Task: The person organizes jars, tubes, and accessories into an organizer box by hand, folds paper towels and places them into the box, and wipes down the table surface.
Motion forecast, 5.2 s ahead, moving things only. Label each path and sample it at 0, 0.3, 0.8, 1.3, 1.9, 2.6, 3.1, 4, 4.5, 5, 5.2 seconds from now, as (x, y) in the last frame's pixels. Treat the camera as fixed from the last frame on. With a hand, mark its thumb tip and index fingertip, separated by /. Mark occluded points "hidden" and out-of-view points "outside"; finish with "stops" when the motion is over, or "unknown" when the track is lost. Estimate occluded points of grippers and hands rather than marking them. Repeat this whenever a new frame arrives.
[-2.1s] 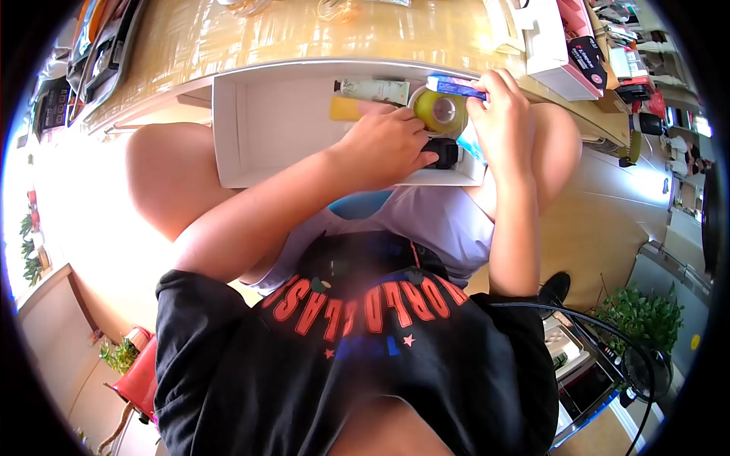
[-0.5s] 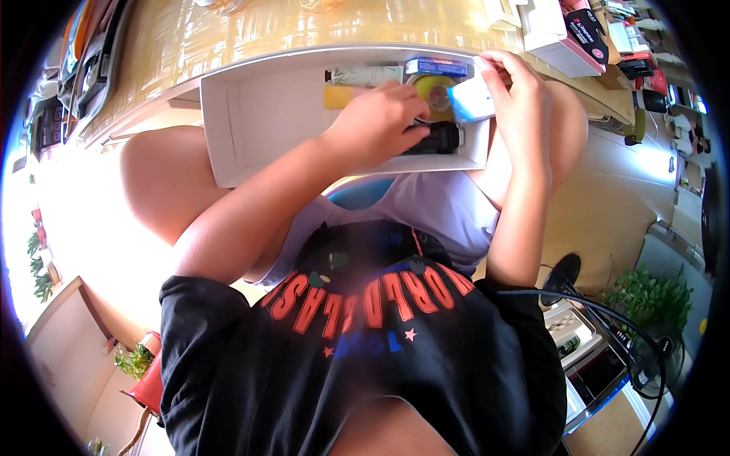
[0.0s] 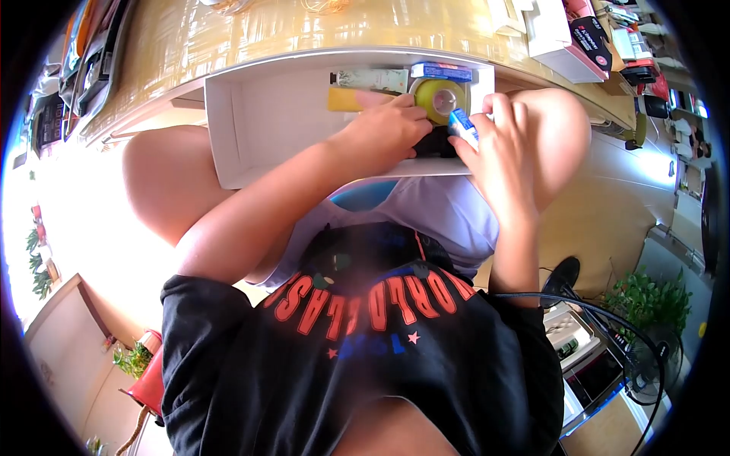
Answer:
slim dark blue carton: (441, 72) (441, 72) (441, 72) (441, 72) (440, 73) (445, 81) (447, 79) (447, 74) (455, 76) (448, 73) (448, 73)
small white and light blue carton: (463, 128) (498, 98) (468, 107) (431, 160) (477, 94) (448, 74) (446, 69) (492, 69) (501, 92) (476, 106) (471, 111)
left hand: (409, 155)/(427, 133) (407, 151)/(424, 131) (397, 151)/(414, 133) (403, 144)/(421, 131) (409, 120)/(419, 105) (415, 102)/(431, 80) (417, 103)/(429, 80) (413, 119)/(442, 101) (417, 99)/(449, 75) (415, 134)/(447, 115) (418, 133)/(447, 115)
right hand: (459, 136)/(475, 124) (498, 110)/(511, 94) (482, 124)/(488, 102) (456, 167)/(447, 149) (501, 113)/(498, 86) (473, 88)/(472, 65) (470, 85)/(464, 64) (502, 86)/(513, 70) (508, 93)/(526, 74) (485, 107)/(497, 94) (481, 112)/(492, 100)

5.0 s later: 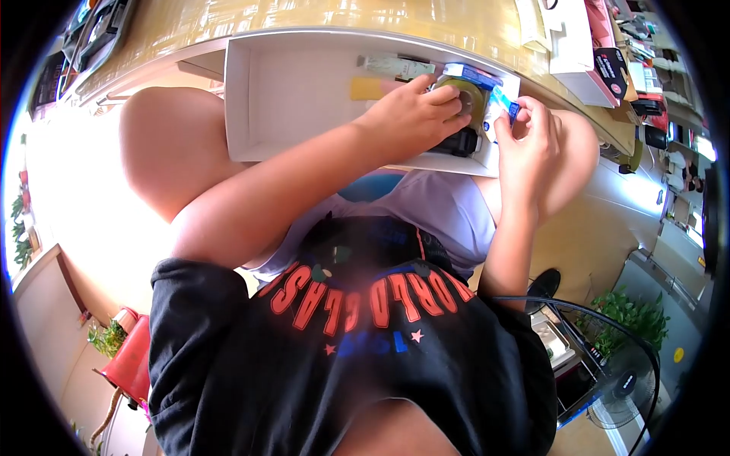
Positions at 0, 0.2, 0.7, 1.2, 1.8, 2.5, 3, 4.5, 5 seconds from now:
yellow tube with black cap: hidden hidden hidden hidden hidden hidden outside outside (416, 76)
left hand: (431, 130)/(466, 116) (435, 129)/(466, 116) (435, 129)/(461, 115) (438, 98)/(449, 87) (439, 108)/(439, 99) (385, 175)/(395, 168) (373, 183)/(385, 175) (358, 71)/(355, 69) (368, 82)/(371, 80)
right hand: (505, 114)/(520, 103) (501, 118)/(514, 108) (499, 109)/(508, 96) (505, 136)/(505, 120) (500, 137)/(500, 116) (505, 123)/(501, 120) (513, 124)/(504, 105) outside (418, 90)/(386, 51)

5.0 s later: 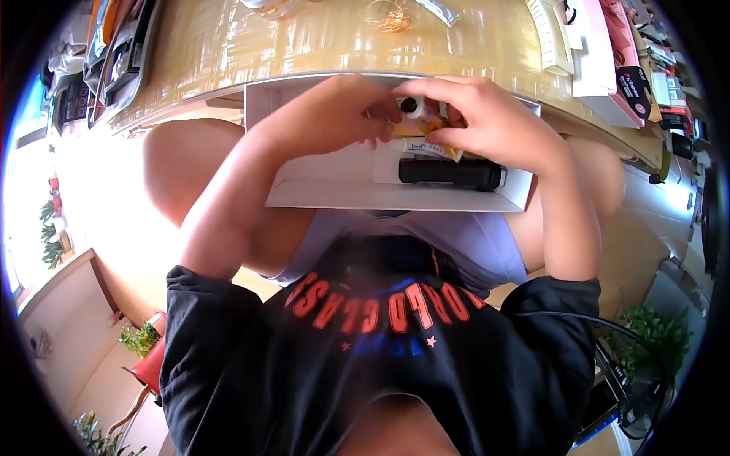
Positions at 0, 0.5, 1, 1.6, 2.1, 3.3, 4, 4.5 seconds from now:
yellow tube with black cap: (431, 125) (412, 147) (410, 157) stops
small white ointment tube: (436, 10) (436, 10) (436, 10) (428, 2) (434, 19) (413, 132) stops
tangled bundle of tan string: (395, 18) (395, 18) (395, 18) (395, 18) (402, 37) (406, 29) (445, 40) (434, 51)
left hand: (387, 128)/(391, 123) (382, 143)/(380, 143) (374, 157)/(370, 144) (389, 41)/(382, 46) (392, 40)/(394, 25) (408, 55)/(398, 44) (398, 40)/(388, 19) (421, 61)/(419, 50)
right hand: (436, 135)/(403, 97) (423, 140)/(407, 124) (452, 146)/(444, 150) (444, 38)/(447, 26) (457, 38)/(464, 32) (437, 51)/(424, 15) (465, 46)/(448, 17) (441, 62)/(435, 40)

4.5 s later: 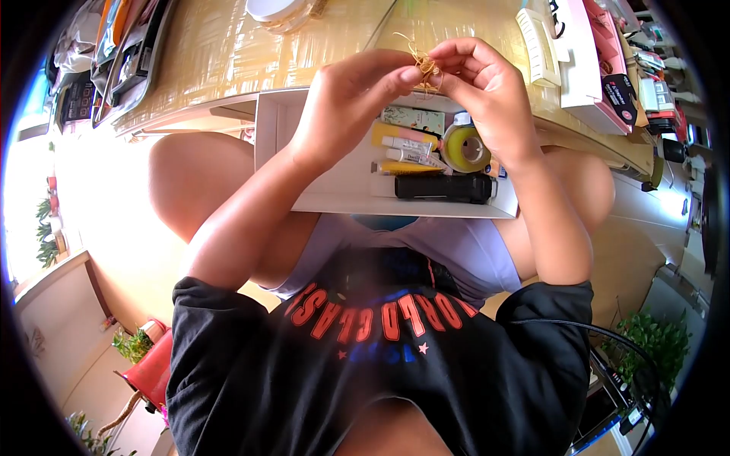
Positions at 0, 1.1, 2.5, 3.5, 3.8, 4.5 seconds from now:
tangled bundle of tan string: (427, 67) (401, 48) (398, 58) (436, 97) (418, 75) (476, 119)
left hand: (415, 77)/(414, 67) (394, 50)/(392, 47) (393, 61)/(390, 55) (419, 90)/(420, 82) (407, 78)/(406, 69) (426, 130)/(428, 119)
right hand: (433, 78)/(428, 57) (414, 88)/(400, 83) (423, 102)/(424, 94) (447, 76)/(430, 77) (435, 77)/(418, 78) (492, 112)/(491, 106)

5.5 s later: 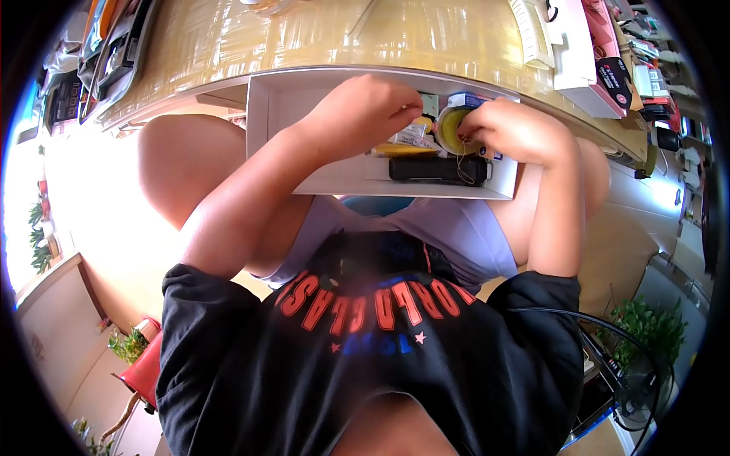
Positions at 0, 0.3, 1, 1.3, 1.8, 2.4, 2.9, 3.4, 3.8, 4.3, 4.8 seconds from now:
thin metal tweezers: (363, 16) (363, 16) (381, 0) (381, 50) (379, 152) (416, 182) stops
left hand: (416, 114)/(412, 111) (414, 109)/(407, 105) (357, 31)/(344, 26) (364, 60)/(362, 59) (340, 117)/(341, 113) (381, 180)/(378, 172) (381, 178)/(380, 175) (374, 175)/(378, 177) (375, 171)/(374, 174) (383, 177)/(370, 180) (330, 59)/(322, 86)
right hand: (480, 138)/(466, 135) (490, 103)/(479, 101) (454, 35)/(446, 22) (456, 32)/(448, 14) (413, 169)/(406, 182) (456, 181)/(455, 182) (454, 181)/(459, 187) (452, 177)/(468, 184) (433, 134)/(448, 148) outside outside

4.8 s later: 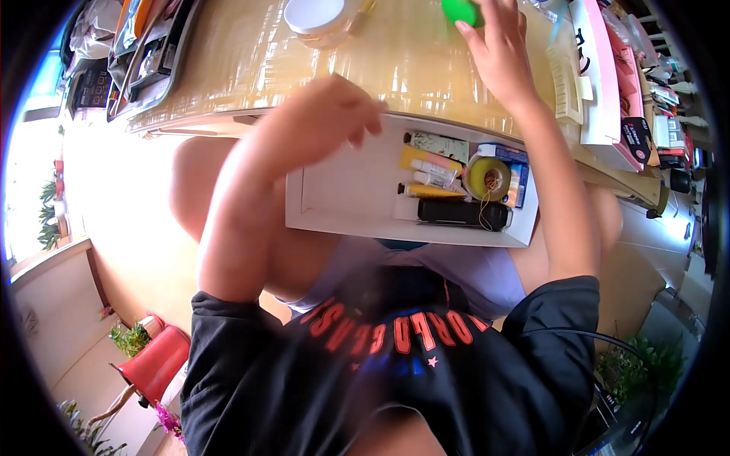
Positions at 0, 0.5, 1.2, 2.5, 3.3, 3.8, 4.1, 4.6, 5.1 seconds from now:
white jar with green lid: (463, 10) (392, 113) (468, 56) stops
round jar with pale blue lid: outside outside outside outside (334, 68) (341, 97) (348, 96) (345, 148) (334, 142)
translucent blue round container: hidden hidden outside outside (326, 195) (343, 195) (329, 195) (309, 198) (309, 198)
left hand: (382, 109)/(370, 133) (279, 21)/(278, 25) outside outside (336, 112)/(336, 14) (331, 133)/(346, 50) (334, 129)/(350, 53) (319, 170)/(349, 115) (275, 125)/(269, 111)
right hand: (468, 30)/outside (412, 126)/(395, 79) (505, 20)/(492, 6) outside (340, 216)/(323, 168) (335, 163)/(330, 181) (325, 164)/(339, 157) (375, 130)/(349, 130) (344, 146)/(344, 141)

